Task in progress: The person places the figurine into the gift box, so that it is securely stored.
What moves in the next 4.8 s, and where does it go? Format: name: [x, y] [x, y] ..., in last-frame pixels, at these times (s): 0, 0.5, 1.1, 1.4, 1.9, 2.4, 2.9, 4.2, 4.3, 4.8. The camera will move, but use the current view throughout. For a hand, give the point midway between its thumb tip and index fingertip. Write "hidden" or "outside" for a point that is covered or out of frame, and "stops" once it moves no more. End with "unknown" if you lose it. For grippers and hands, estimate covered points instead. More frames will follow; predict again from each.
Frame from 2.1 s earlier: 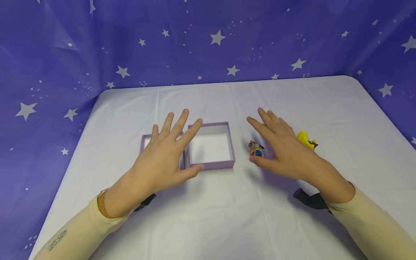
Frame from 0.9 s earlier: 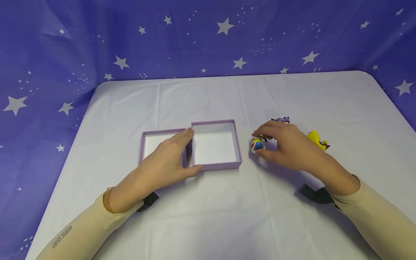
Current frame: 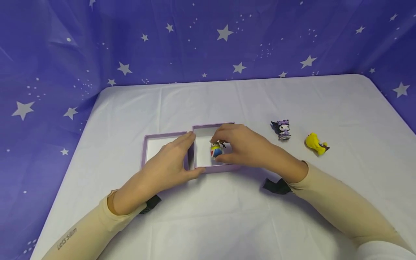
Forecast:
small blue and yellow figurine: [217, 150] [204, 156] stops
purple and black Kuromi figurine: [282, 129] [282, 129] [282, 129] [282, 129] [282, 130] [277, 129] [260, 128] [213, 147] stops
right hand: [213, 153] [202, 162] [214, 142] [257, 122] [284, 129] [278, 130] [259, 129] [214, 151] [213, 150] [218, 143]

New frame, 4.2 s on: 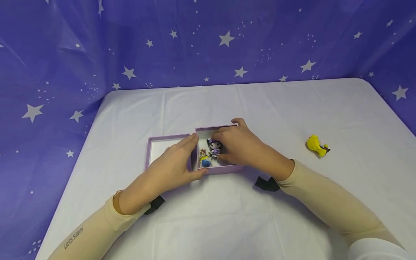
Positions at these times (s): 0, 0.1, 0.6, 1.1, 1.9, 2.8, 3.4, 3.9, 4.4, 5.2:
yellow-haired princess figurine: [317, 146] [317, 146] [317, 146] [317, 146] [317, 146] [301, 143] [255, 143] [233, 150] [231, 151] [232, 154]
right hand: [216, 152] [216, 152] [221, 144] [266, 134] [320, 145] [299, 142] [250, 142] [228, 152] [226, 155] [200, 151]

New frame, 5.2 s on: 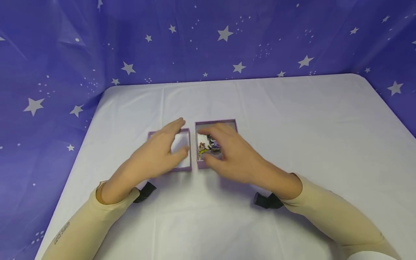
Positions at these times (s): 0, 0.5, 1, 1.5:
purple gift box lid: [168, 150] [168, 151] [162, 150] [175, 107]
left hand: [184, 133] [152, 145] [144, 142] [144, 98]
right hand: [199, 144] [166, 155] [172, 142] [202, 102]

